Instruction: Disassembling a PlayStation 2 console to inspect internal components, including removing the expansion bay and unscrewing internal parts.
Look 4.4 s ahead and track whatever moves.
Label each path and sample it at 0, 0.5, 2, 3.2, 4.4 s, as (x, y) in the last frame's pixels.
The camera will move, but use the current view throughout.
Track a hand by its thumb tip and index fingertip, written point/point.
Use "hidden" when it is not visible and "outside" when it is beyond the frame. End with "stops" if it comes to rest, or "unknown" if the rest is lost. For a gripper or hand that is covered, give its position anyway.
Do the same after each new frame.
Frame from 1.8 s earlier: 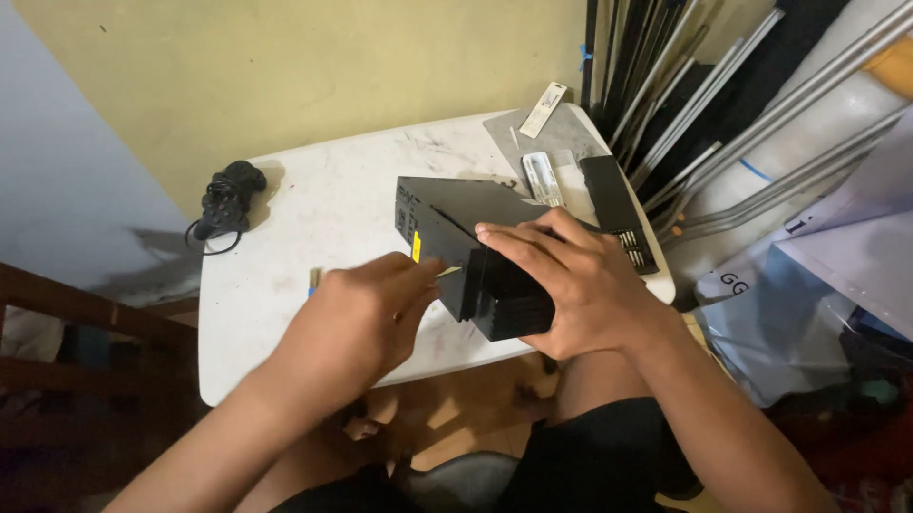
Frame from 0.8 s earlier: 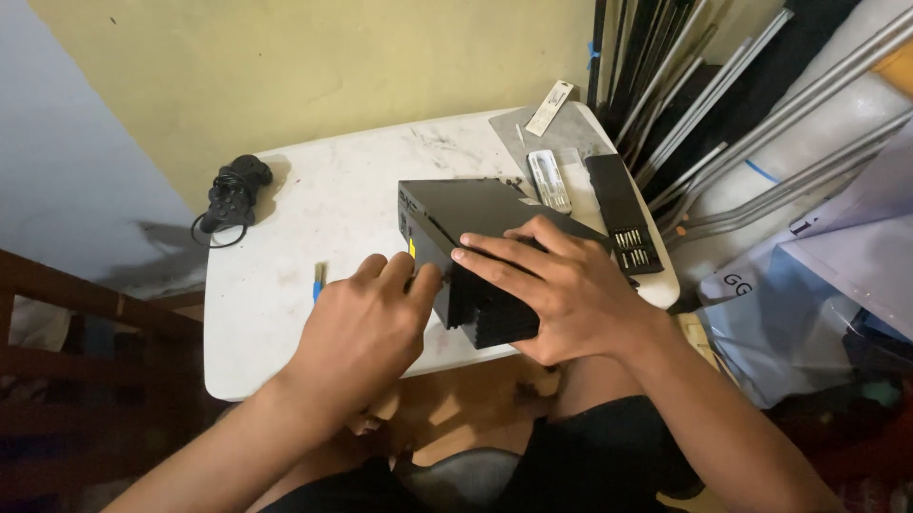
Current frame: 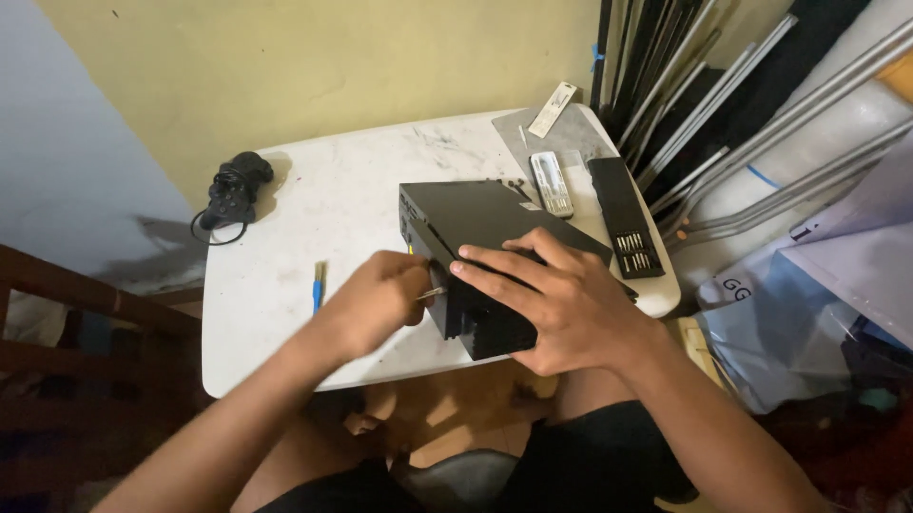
black PlayStation 2 console: (485, 245) (488, 250) (492, 255) (445, 248) (409, 242)
left hand: (426, 281)/(417, 304) (421, 311)/(414, 302) (362, 210)/(341, 230) (374, 272)/(306, 242) (370, 277)/(311, 255)
right hand: (522, 323)/(456, 273) (521, 328)/(457, 272) (512, 332)/(498, 263) (543, 294)/(555, 217) (469, 276)/(469, 198)

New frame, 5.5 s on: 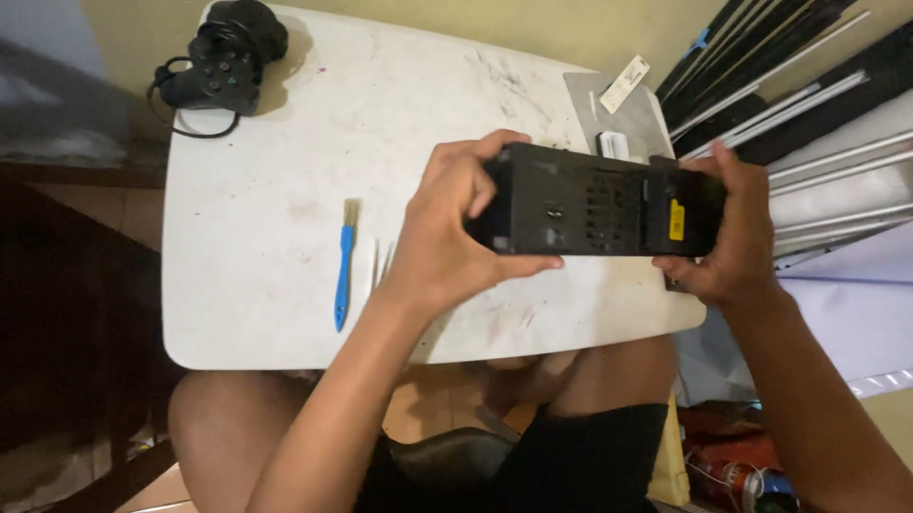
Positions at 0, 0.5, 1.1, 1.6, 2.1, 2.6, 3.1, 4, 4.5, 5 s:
black PlayStation 2 console: (592, 204) (580, 253) (564, 262) (562, 264) (568, 267) (566, 268) (554, 266) (573, 189) (579, 217) (591, 227)
left hand: (551, 264)/(480, 212) (631, 283)/(589, 292) (611, 282)/(595, 336) (627, 288)/(600, 338) (626, 305)/(601, 350) (645, 324)/(629, 329) (609, 296)/(576, 361) (533, 251)/(436, 205) (435, 156)/(348, 159) (462, 184)/(358, 175)
right hand: (659, 264)/(717, 148) (678, 303)/(702, 201) (672, 328)/(705, 220) (668, 331)/(733, 207) (710, 296)/(690, 218) (697, 293)/(678, 228) (713, 246)/(661, 217) (648, 246)/(699, 175) (700, 206)/(769, 156) (711, 234)/(787, 185)

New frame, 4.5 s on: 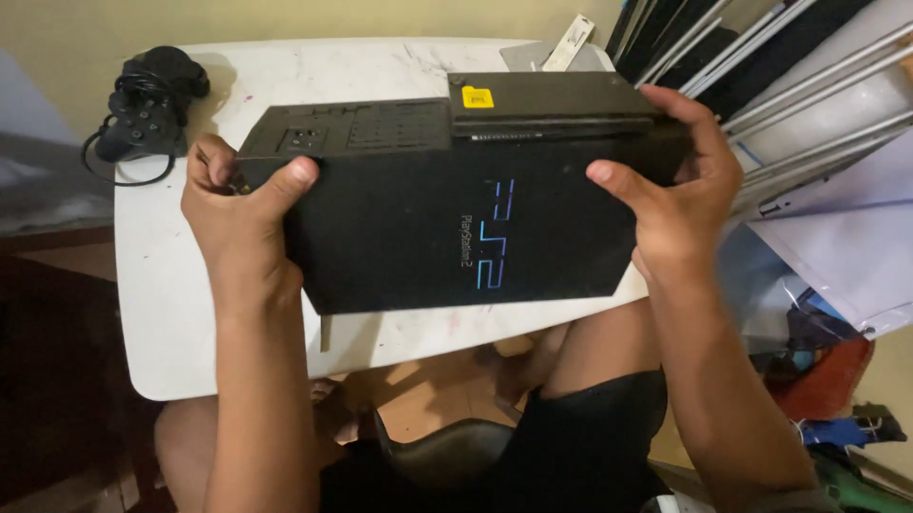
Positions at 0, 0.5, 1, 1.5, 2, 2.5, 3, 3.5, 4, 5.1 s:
black PlayStation 2 console: (464, 200) (468, 207) (477, 244) (428, 278) (423, 282) (429, 283) (433, 285) (443, 289) (425, 288) (476, 324)
left hand: (309, 166)/(223, 186) (325, 190)/(217, 201) (455, 356)/(325, 332) (402, 388)/(448, 258) (416, 370)/(465, 279) (418, 364)/(468, 305) (423, 369)/(465, 341) (459, 395)/(482, 387) (484, 399)/(461, 428) (211, 235)/(289, 190)
right hand: (590, 165)/(649, 99) (609, 192)/(673, 126) (602, 213)/(659, 146) (565, 226)/(594, 166) (576, 270)/(587, 201) (620, 219)/(604, 209) (622, 219)/(597, 208) (639, 289)/(612, 223) (633, 262)/(628, 211) (699, 496)/(688, 289)

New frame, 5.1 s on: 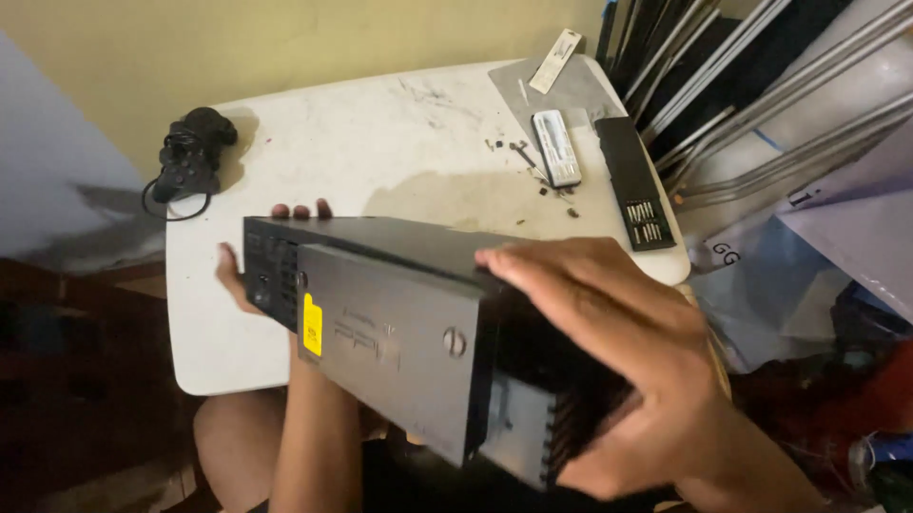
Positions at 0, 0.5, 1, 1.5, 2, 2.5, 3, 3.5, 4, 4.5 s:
black PlayStation 2 console: (407, 313) (428, 251) (413, 272) (402, 273) (389, 272) (379, 267) (377, 268) (376, 265) (376, 266) (384, 254)
left hand: (220, 253)/(277, 214) (192, 274)/(213, 274) (340, 331)/(294, 366) (309, 331)/(270, 352) (284, 322)/(262, 348) (262, 301)/(257, 339) (258, 298)/(249, 337) (258, 293)/(253, 334) (253, 295)/(246, 330) (251, 277)/(246, 310)
right hand: (525, 435)/(511, 267) (584, 287)/(607, 164) (548, 259)/(557, 185) (540, 293)/(556, 181) (505, 313)/(534, 201) (503, 309)/(530, 206) (504, 312)/(531, 205) (505, 313)/(530, 207) (499, 311)/(529, 207) (492, 303)/(520, 199)

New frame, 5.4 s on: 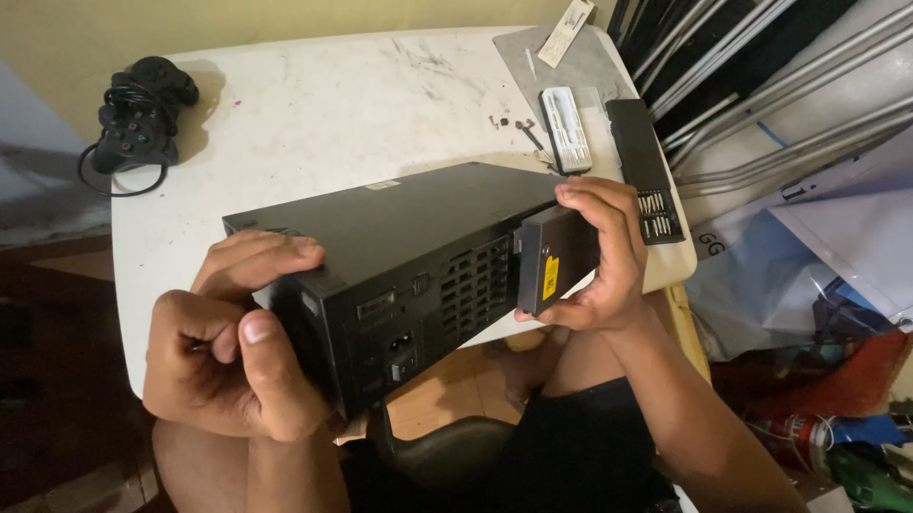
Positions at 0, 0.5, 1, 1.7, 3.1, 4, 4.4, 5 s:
black PlayStation 2 console: (417, 266) (416, 266) (439, 242) (441, 215) (443, 209) (448, 218) (429, 220) (424, 212)
small yellow-handled screwdriver: hidden hidden hidden (273, 246) hidden (553, 286) (534, 286) (509, 287)
left hand: (250, 301)/(245, 345) (246, 297)/(239, 340) (233, 250)/(236, 283) (261, 227)/(245, 243) (309, 299)/(305, 265) (554, 321)/(545, 299) (507, 324)/(505, 301) (495, 296)/(502, 283)
right hand: (531, 323)/(564, 198) (520, 314)/(558, 222) (492, 285)/(524, 190) (517, 255)/(572, 145) (515, 256)/(592, 189) (543, 270)/(566, 240) (518, 286)/(535, 253) (525, 263)/(540, 236)

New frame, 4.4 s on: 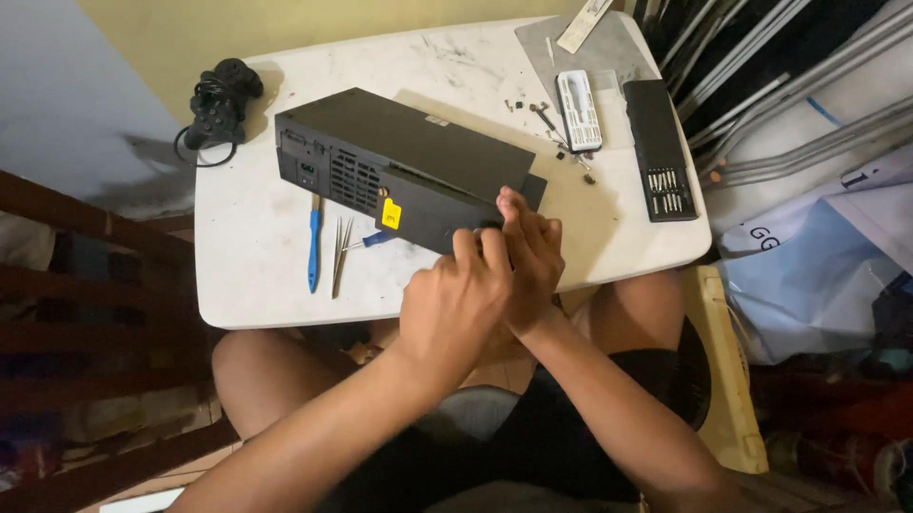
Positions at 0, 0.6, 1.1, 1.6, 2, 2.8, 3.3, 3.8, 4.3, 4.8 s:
small yellow-handled screwdriver: (495, 227) (477, 230) (463, 232) (477, 229) hidden hidden hidden (478, 219) (486, 217) (495, 215)
left hand: (476, 264)/(475, 243) (467, 239)/(472, 226) (482, 216)/(464, 226) (485, 251)/(457, 250) (480, 239)/(463, 228) (474, 233)/(480, 227) (485, 225)/(472, 216) (489, 233)/(467, 225) (481, 236)/(482, 214) (505, 222)/(475, 224)
right hand: (484, 228)/(500, 199) (499, 213)/(505, 185) (484, 211)/(498, 184) (495, 220)/(501, 183) (509, 205)/(507, 170) (498, 204)/(504, 174) (497, 209)/(504, 177) (489, 219)/(505, 170) (502, 204)/(510, 170) (499, 208)/(509, 165)

